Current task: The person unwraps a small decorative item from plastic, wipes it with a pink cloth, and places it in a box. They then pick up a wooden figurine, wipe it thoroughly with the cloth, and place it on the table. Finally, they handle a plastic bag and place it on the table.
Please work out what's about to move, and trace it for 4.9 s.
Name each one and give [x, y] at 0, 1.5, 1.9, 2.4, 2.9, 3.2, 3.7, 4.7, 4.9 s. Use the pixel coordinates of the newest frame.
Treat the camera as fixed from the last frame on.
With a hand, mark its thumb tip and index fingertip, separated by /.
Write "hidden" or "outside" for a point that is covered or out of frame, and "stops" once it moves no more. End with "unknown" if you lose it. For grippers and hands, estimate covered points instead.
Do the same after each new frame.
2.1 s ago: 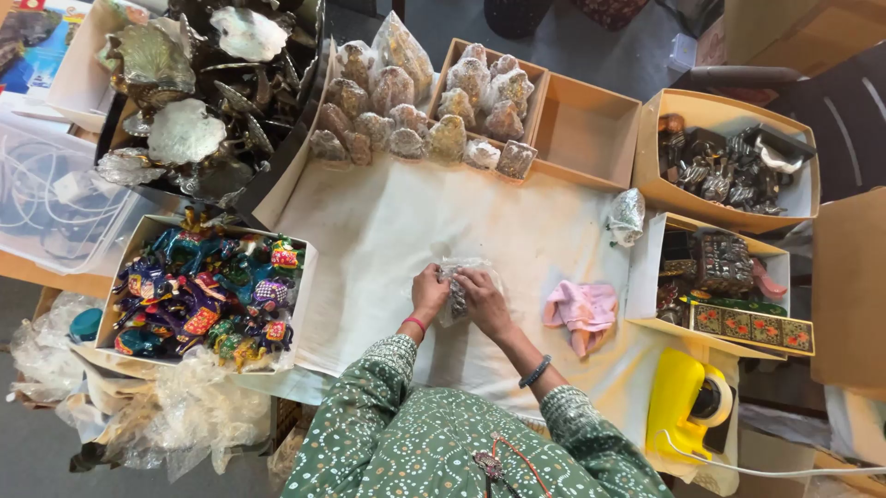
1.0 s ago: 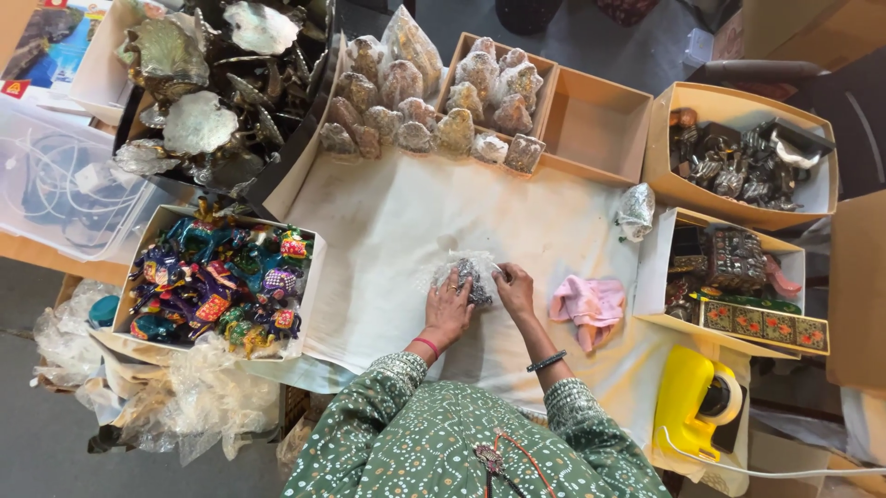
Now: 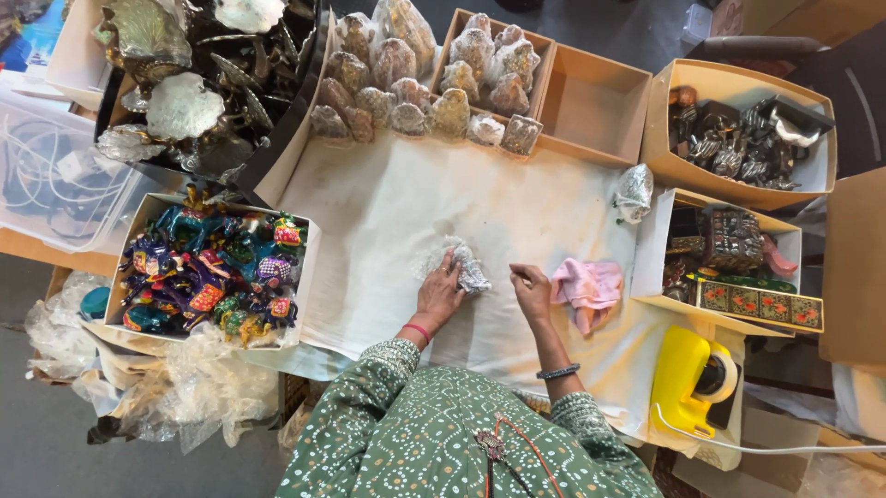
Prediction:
small figurine in clear plastic wrap: [465, 268] [455, 269] [455, 266] [449, 276] [462, 265] [464, 265] [458, 277] [463, 265] [465, 266]
left hand: [464, 293]/[458, 262] [464, 298]/[461, 271] [458, 300]/[459, 270] [435, 268]/[418, 257] [460, 254]/[459, 251] [466, 272]/[469, 258] [431, 272]/[432, 268] [462, 284]/[461, 281] [465, 292]/[465, 279]
right hand: [511, 274]/[509, 264] [456, 245]/[452, 235] [465, 279]/[458, 257] [468, 277]/[458, 256] [463, 280]/[460, 261] [468, 276]/[466, 259] stops

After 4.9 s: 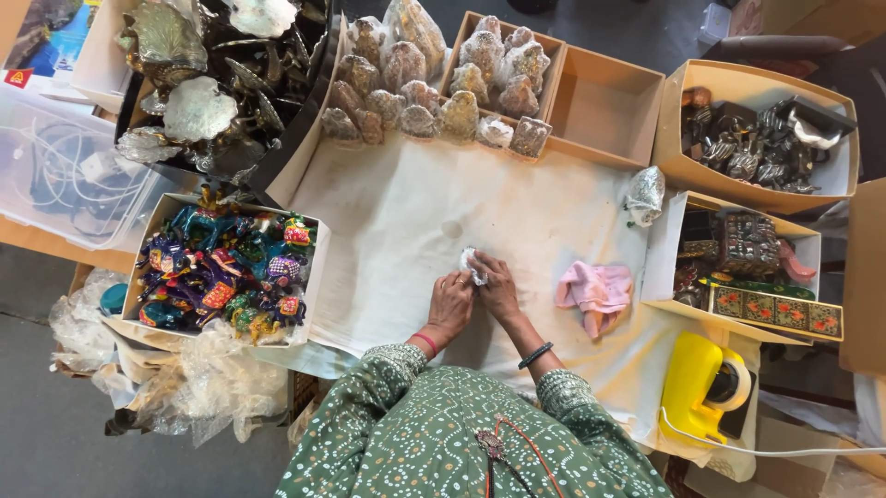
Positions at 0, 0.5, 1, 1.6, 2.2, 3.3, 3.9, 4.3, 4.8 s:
right hand: [479, 281]/[470, 257] [485, 284]/[480, 272] [482, 283]/[473, 260] [481, 267]/[481, 262] [487, 296]/[479, 281] [485, 277]/[494, 278] [483, 277]/[492, 278] [484, 277]/[492, 279] [490, 279]/[501, 259]

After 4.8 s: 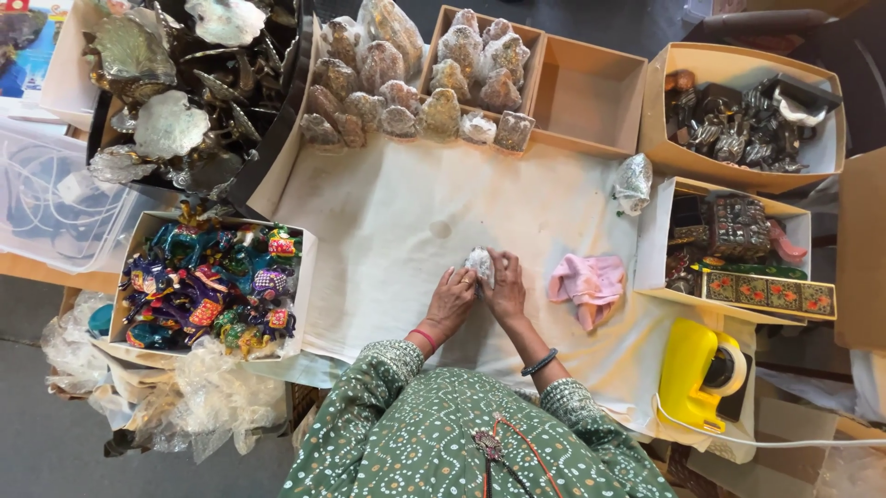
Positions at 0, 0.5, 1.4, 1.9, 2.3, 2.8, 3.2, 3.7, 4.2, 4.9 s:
small figurine in clear plastic wrap: [480, 268] [476, 267] [473, 270] [474, 270] [477, 271] [476, 268] [467, 267] [463, 260] stops
left hand: [469, 293]/[474, 274] [472, 302]/[471, 266] [458, 277]/[462, 264] [469, 276]/[475, 262] [469, 278]/[473, 266] [465, 274]/[469, 262] [459, 272]/[461, 260] [456, 266]/[455, 251] stops
right hand: [480, 275]/[490, 253] [478, 277]/[477, 259] [476, 276]/[477, 261] [477, 276]/[477, 260] [477, 280]/[485, 261] [492, 290]/[499, 273] [567, 347]/[567, 341] [683, 433]/[680, 437] [686, 392]/[683, 392] [691, 415]/[685, 420]

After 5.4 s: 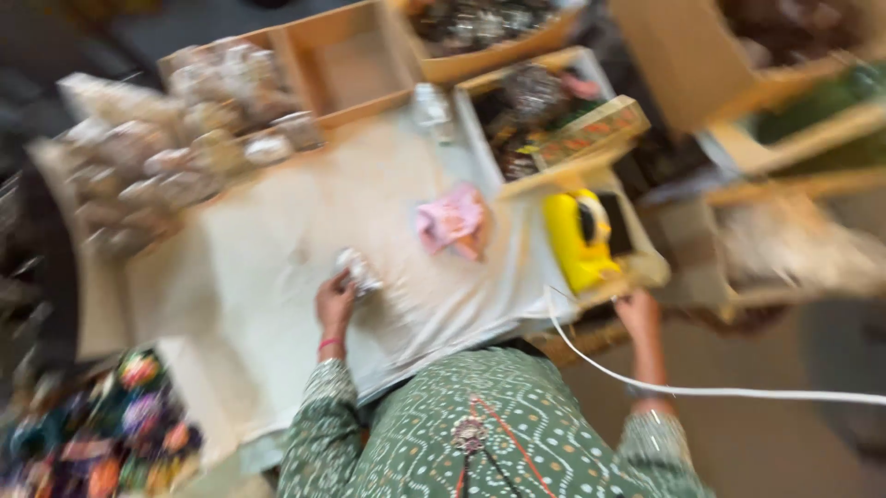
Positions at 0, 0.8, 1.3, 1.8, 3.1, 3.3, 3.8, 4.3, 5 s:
left hand: [354, 283]/[347, 269] [358, 281]/[351, 268] [357, 280]/[352, 267] [357, 281]/[349, 266] [359, 280]/[346, 274] [353, 279]/[350, 275] [333, 285]/[354, 271] [343, 282]/[348, 271] [351, 274]/[352, 270]
right hand: [616, 296]/[624, 296] [366, 279]/[376, 277] [358, 272]/[367, 266] [364, 273]/[380, 264] [366, 286]/[373, 278] [360, 292]/[352, 282] [385, 266]/[383, 258] [384, 263]/[383, 262] [380, 266]/[377, 265]

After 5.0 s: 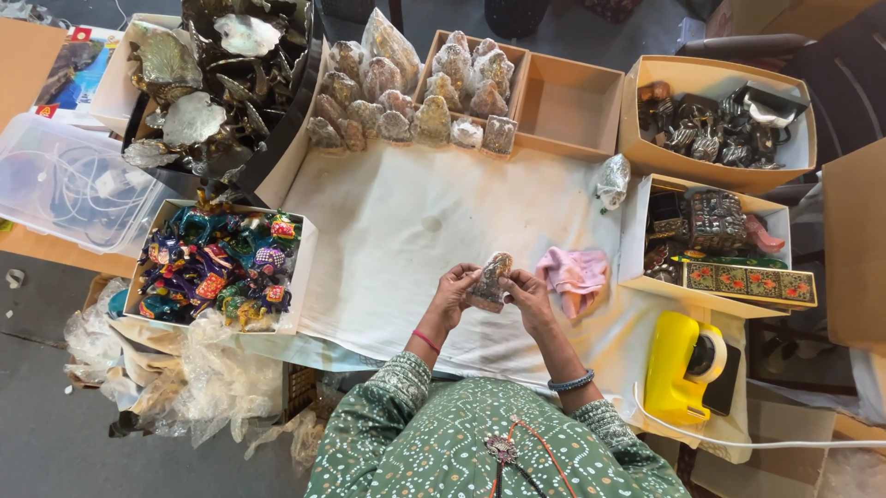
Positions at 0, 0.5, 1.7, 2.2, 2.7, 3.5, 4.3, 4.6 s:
small figurine in clear plastic wrap: [491, 281] [482, 272] [453, 263] [436, 239] [397, 158] [387, 148] [380, 163] [382, 159]
left hand: [477, 271]/[479, 268] [471, 269]/[471, 267] [443, 281]/[444, 274] [422, 261]/[408, 248] [403, 276]/[385, 258] stops
right hand: [503, 279]/[500, 277] [512, 269]/[510, 261] [466, 268]/[465, 258] [442, 231]/[446, 230] [398, 155]/[404, 146] [391, 155]/[391, 131] [391, 166]/[390, 156] [392, 163]/[392, 155]

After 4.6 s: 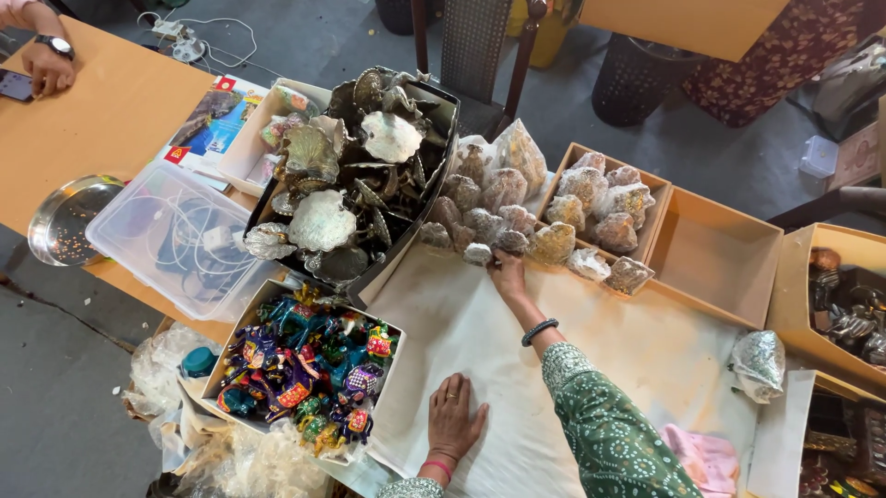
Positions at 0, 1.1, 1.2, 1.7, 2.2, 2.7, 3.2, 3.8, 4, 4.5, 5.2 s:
small figurine in clear plastic wrap: [478, 255] [479, 255] [479, 256] [477, 263] [490, 260] [491, 258] [487, 260] [545, 270] [539, 268] stops
right hand: [488, 261]/[489, 252] [483, 268]/[488, 250] [483, 269]/[489, 253] [483, 273]/[487, 258] [493, 277]/[501, 269] [486, 276]/[500, 260] [490, 267]/[497, 259] [547, 275]/[552, 271] [542, 275]/[549, 269] [543, 279]/[547, 271] [536, 285]/[543, 273]

